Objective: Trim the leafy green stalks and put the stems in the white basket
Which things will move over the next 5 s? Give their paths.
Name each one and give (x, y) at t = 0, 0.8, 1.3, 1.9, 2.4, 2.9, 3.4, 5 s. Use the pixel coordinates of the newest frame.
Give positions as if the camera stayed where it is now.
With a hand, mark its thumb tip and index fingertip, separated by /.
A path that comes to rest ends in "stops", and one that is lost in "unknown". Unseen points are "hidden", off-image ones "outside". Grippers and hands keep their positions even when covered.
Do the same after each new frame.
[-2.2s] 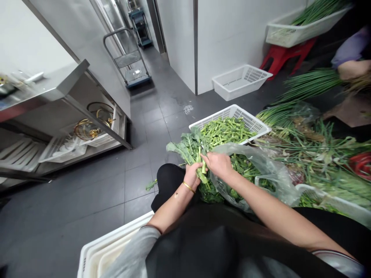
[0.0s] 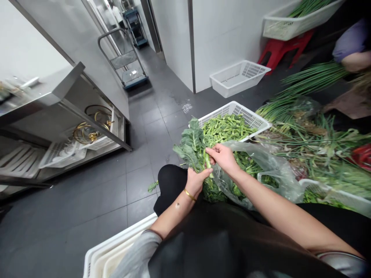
bunch of leafy green stalks: (197, 151) (189, 154) (195, 156) (222, 176) (209, 146) (214, 138) (217, 120) (198, 153)
left hand: (213, 170)/(207, 163) (194, 168)/(200, 164) (203, 172)/(205, 171) (214, 195)/(214, 181) (218, 162)/(220, 159) (219, 148)/(218, 148) (218, 131)/(220, 130) (201, 160)/(203, 162)
right hand: (204, 149)/(211, 155) (206, 164)/(209, 168) (213, 170)/(211, 170) (221, 161)/(220, 166) (231, 150)/(231, 154) (231, 151)/(228, 153) (305, 164)/(309, 166) (207, 154)/(207, 164)

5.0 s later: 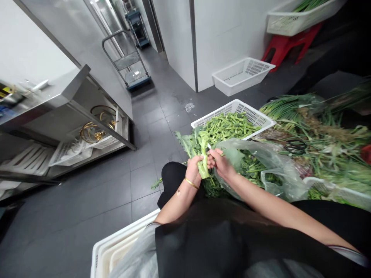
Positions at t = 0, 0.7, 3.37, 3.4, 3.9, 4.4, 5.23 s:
bunch of leafy green stalks: (199, 150) (195, 149) (203, 150) (203, 150) (210, 150) (199, 146) (187, 142)
left hand: (203, 157)/(205, 158) (200, 157)/(203, 160) (210, 155)/(209, 156) (212, 157)/(210, 157) (200, 160)/(202, 164) (203, 157)/(199, 155) (188, 148)/(186, 147)
right hand: (209, 151)/(209, 161) (207, 171)/(212, 173) (205, 163)/(212, 159) (206, 162)/(212, 160) (213, 156)/(218, 155) (204, 158)/(209, 161) (198, 169)/(202, 172)

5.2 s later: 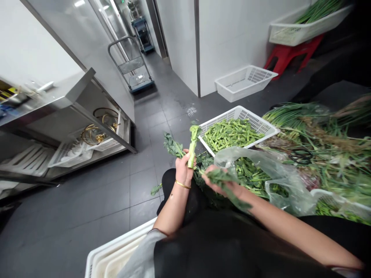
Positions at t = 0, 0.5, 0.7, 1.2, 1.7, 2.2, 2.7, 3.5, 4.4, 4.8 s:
bunch of leafy green stalks: (191, 148) (203, 155) (203, 161) (194, 160) (197, 160) (220, 171) (222, 159) (218, 134) (220, 152) (208, 157)
left hand: (192, 155)/(190, 153) (206, 164)/(206, 164) (206, 164)/(205, 165) (195, 165)/(201, 167) (199, 161)/(202, 162) (224, 169)/(222, 170) (233, 171)/(226, 168) (219, 131)/(220, 137) (221, 166)/(218, 166) (210, 158)/(214, 165)
right hand: (202, 177)/(206, 181) (201, 158)/(207, 160) (208, 165)/(206, 166) (208, 170)/(210, 169) (209, 178)/(214, 180) (227, 159)/(231, 169) (229, 155)/(234, 163) (224, 187)/(222, 182) (218, 158)/(223, 167) (222, 173)/(223, 179)

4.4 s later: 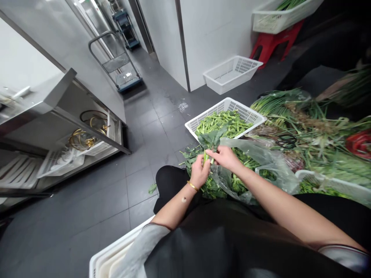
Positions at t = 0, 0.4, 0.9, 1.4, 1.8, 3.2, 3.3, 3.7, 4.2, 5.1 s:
bunch of leafy green stalks: (209, 146) (198, 152) (195, 153) (198, 153) (203, 162) hidden hidden hidden hidden hidden
bunch of green stalks with florets: hidden hidden hidden hidden hidden hidden hidden hidden (255, 171) (196, 154)
clear plastic bag of greens: (252, 169) (252, 169) (252, 169) (252, 169) (252, 169) (249, 163) (249, 161) (249, 153) (256, 161) (255, 167)
left hand: (209, 159)/(207, 160) (199, 152)/(204, 159) (196, 152)/(196, 157) (197, 152)/(201, 156) (208, 162)/(203, 162) (215, 147)/(213, 150) (215, 143)/(214, 147) (218, 139)/(218, 143) (223, 143)/(217, 134) (204, 163)/(207, 160)
right hand: (207, 152)/(212, 160) (211, 166)/(212, 171) (208, 178)/(215, 176) (200, 170)/(206, 171) (204, 158)/(207, 163) unknown

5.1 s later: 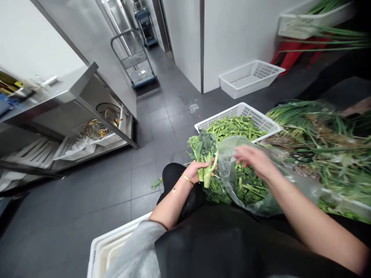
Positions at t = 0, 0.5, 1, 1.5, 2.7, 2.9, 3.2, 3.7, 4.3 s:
bunch of green stalks with florets: (205, 154) (193, 151) (192, 148) (205, 151) (200, 147) (205, 148) (189, 145) (192, 146) (199, 151)
left hand: (212, 164)/(215, 162) (200, 150)/(195, 152) (197, 149)/(195, 151) (207, 153)/(208, 157) (197, 149)/(202, 151) (205, 152)/(205, 158) (190, 148)/(195, 152) (193, 149)/(198, 156) (201, 151)/(202, 158)
right hand: (235, 148)/(230, 149) (208, 173)/(207, 173) (210, 169)/(217, 177) (212, 148)/(215, 157) (207, 149)/(206, 156) (204, 153)/(208, 158) (208, 175)/(211, 173) (207, 178)/(209, 175) (210, 159)/(212, 163)

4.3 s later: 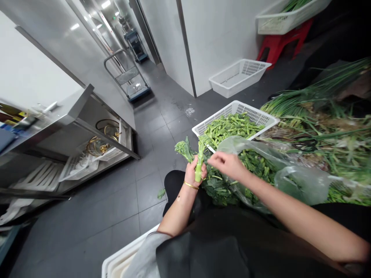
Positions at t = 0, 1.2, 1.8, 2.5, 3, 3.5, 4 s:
bunch of green stalks with florets: (196, 156) (219, 153) (219, 111) (214, 158) (202, 159) stops
left hand: (197, 156)/(201, 162) (228, 160)/(221, 158) (228, 117)/(223, 119) (212, 159)/(212, 166) (201, 158)/(204, 162) (203, 156)/(207, 160) (206, 158)/(211, 162)
right hand: (207, 163)/(211, 166) (227, 149)/(231, 155) outside (217, 168)/(218, 171) (211, 178)/(212, 171) (209, 175)/(213, 171) (215, 199)/(223, 195)

